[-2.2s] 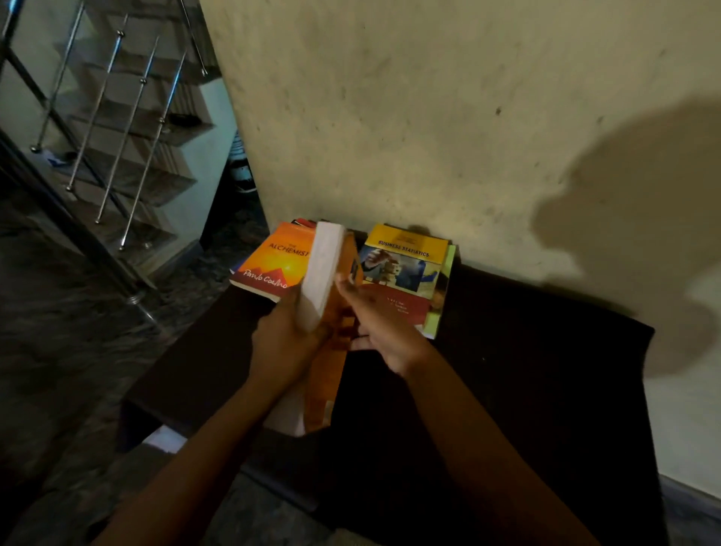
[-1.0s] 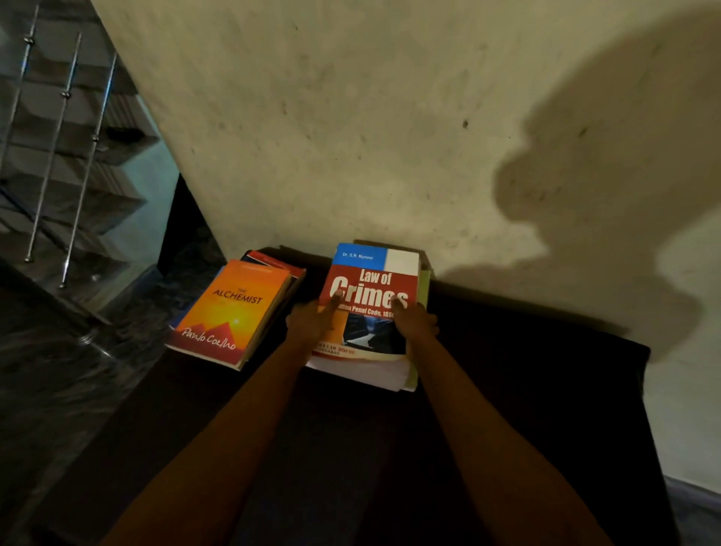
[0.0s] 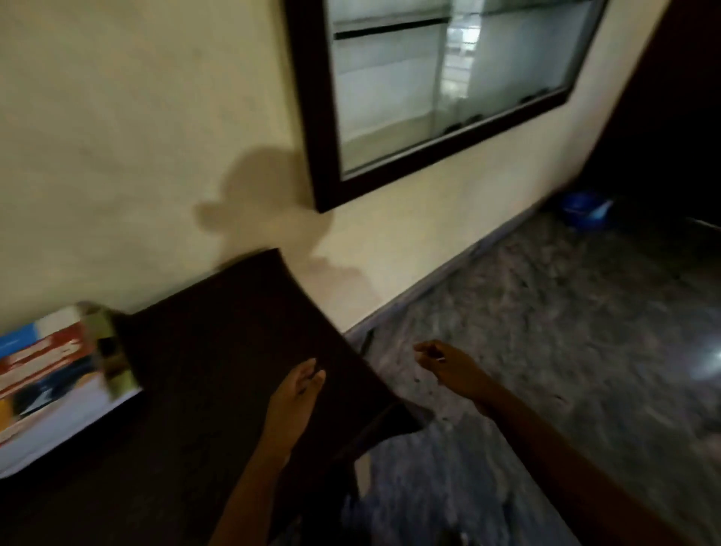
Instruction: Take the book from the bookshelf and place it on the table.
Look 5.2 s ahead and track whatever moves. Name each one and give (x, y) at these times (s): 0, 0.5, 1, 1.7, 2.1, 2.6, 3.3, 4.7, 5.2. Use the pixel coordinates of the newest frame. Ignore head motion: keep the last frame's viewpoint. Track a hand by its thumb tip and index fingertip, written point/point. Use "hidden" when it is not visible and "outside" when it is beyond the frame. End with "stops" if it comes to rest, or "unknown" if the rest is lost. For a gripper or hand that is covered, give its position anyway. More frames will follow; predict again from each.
clear sliding glass panel: (496, 62) (496, 62) (496, 62) (496, 62) outside (458, 6) (434, 13) hidden hidden
left hand: (320, 379)/(316, 364) (566, 259)/(552, 251) (602, 134)/(582, 126) (458, 93)/(440, 96) (423, 102)/(436, 106) (407, 100)/(420, 107) (394, 92)/(374, 89) (568, 58)/(574, 43) (556, 45)/(564, 37)
right hand: (419, 359)/(416, 351) (667, 276)/(657, 276) (655, 131)/(643, 134) (497, 63)/(485, 66) (420, 78)/(438, 62) (405, 82)/(425, 67) (391, 69)/(379, 52) (585, 38)/(584, 31) (564, 56)/(562, 47)

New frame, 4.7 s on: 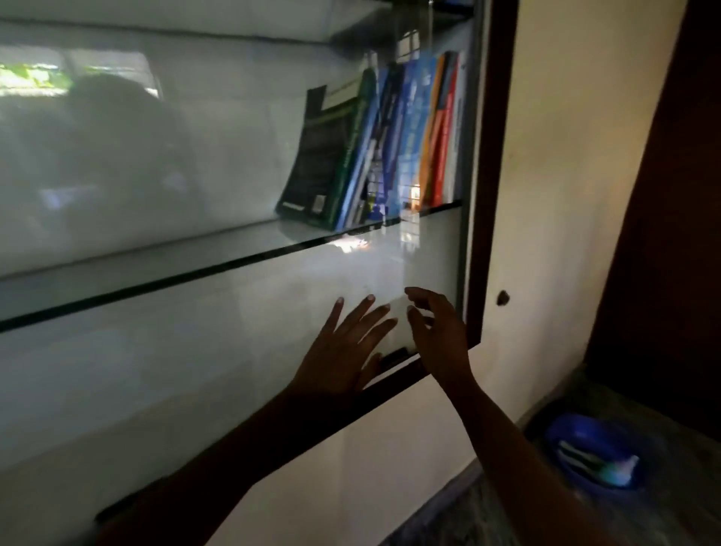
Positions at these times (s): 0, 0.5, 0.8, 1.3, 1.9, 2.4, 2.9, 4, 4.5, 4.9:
green and black System Software book: (336, 152) (336, 152) (336, 152) (336, 152) (336, 152) (336, 138) (310, 143) (301, 141) (344, 128) (374, 177)
blue Engineering Chemistry book: (363, 152) (363, 152) (363, 152) (363, 152) (363, 152) (363, 152) (363, 152) (339, 142) (386, 114) (464, 150)
clear sliding glass panel: (259, 208) (334, 198) (333, 206) (249, 216) (126, 233) (110, 117) stops
left hand: (378, 348)/(389, 313) (405, 279)/(419, 264) (401, 283)/(414, 267) (368, 300)/(367, 285) (307, 331)/(302, 312) (366, 150)/(343, 133) (332, 139)/(325, 105) (324, 145)/(303, 98) (361, 151)/(329, 119) (396, 165)/(359, 116)
right hand: (413, 305)/(410, 288) (428, 295)/(424, 277) (422, 292)/(413, 282) (380, 309)/(366, 300) (323, 338)/(308, 322) (400, 165)/(388, 154) (372, 102)/(357, 93) (324, 120)/(337, 96) (371, 123)/(380, 93) (438, 130)/(440, 83)

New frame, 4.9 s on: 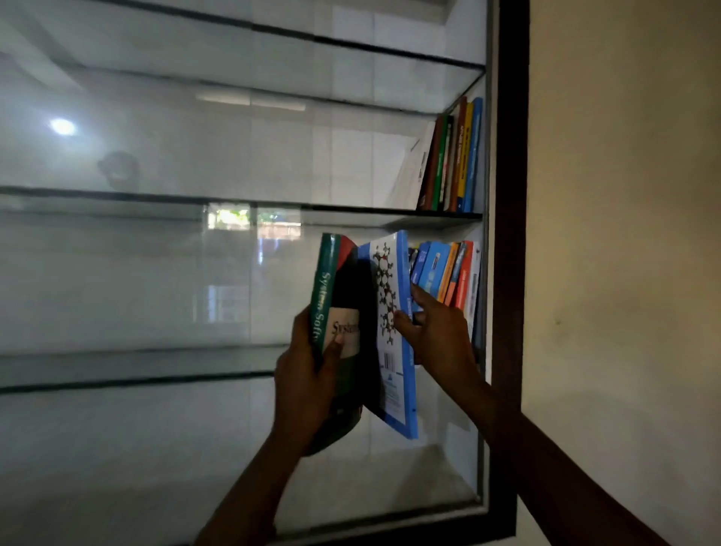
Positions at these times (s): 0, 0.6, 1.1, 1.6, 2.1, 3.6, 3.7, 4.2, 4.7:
green and black System Software book: (336, 338) outside hidden hidden hidden hidden hidden hidden hidden
blue Engineering Chemistry book: (390, 332) outside hidden hidden hidden hidden hidden hidden hidden
left hand: (340, 335)/(323, 301) outside unknown
right hand: (392, 311)/(404, 279) outside unknown

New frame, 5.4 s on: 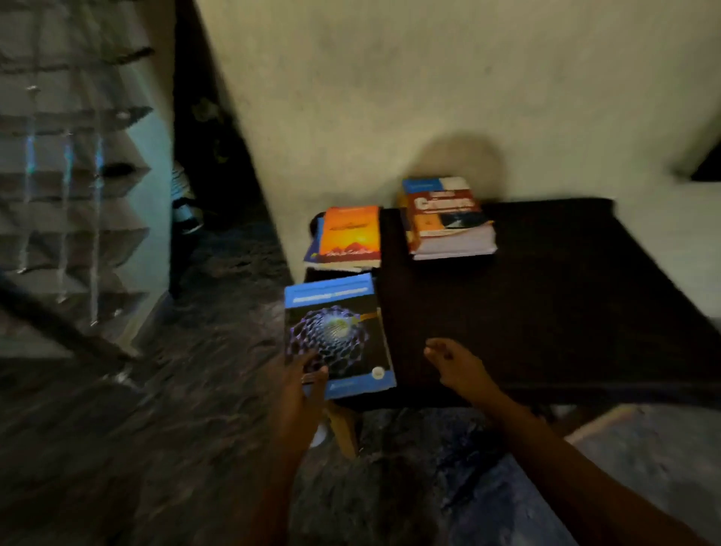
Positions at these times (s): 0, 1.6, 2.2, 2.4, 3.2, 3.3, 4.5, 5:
left hand: (308, 359)/(304, 352) outside outside outside outside outside outside outside
right hand: (424, 350)/(424, 345) outside outside outside outside outside outside outside

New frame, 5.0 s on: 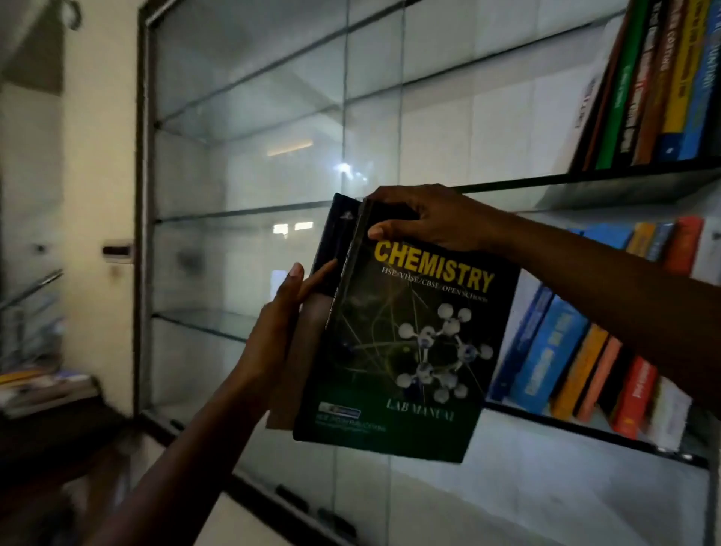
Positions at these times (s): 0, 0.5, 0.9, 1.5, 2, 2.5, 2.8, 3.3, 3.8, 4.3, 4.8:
green Chemistry lab manual: (403, 332) outside outside outside outside outside outside outside outside outside hidden
purple and white Discrete Mathematical Structure book: (315, 315) outside outside outside outside outside outside outside outside outside outside
left hand: (294, 275)/(336, 264) outside outside outside outside outside outside outside outside outside outside
right hand: (366, 230)/(354, 217) outside outside outside outside outside outside outside outside outside outside

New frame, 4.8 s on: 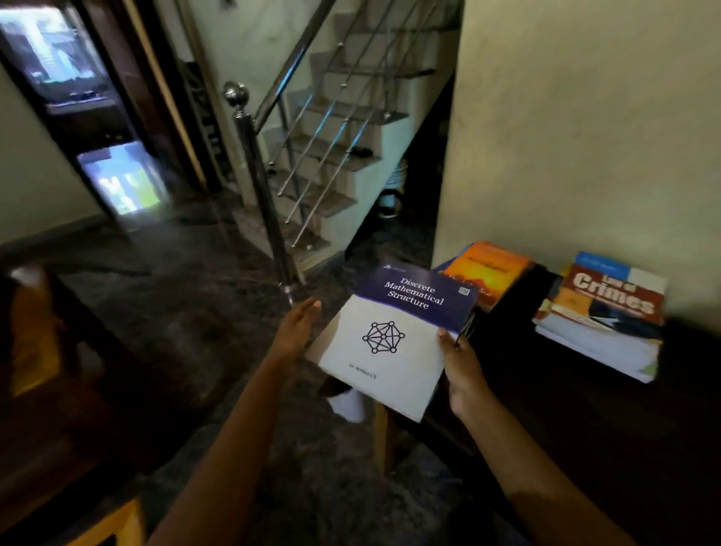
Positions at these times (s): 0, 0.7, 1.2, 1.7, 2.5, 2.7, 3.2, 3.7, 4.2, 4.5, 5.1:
left hand: (320, 304)/(324, 306) (357, 314)/(366, 311) outside outside unknown
right hand: (435, 332)/(430, 326) (440, 349)/(451, 355) outside unknown

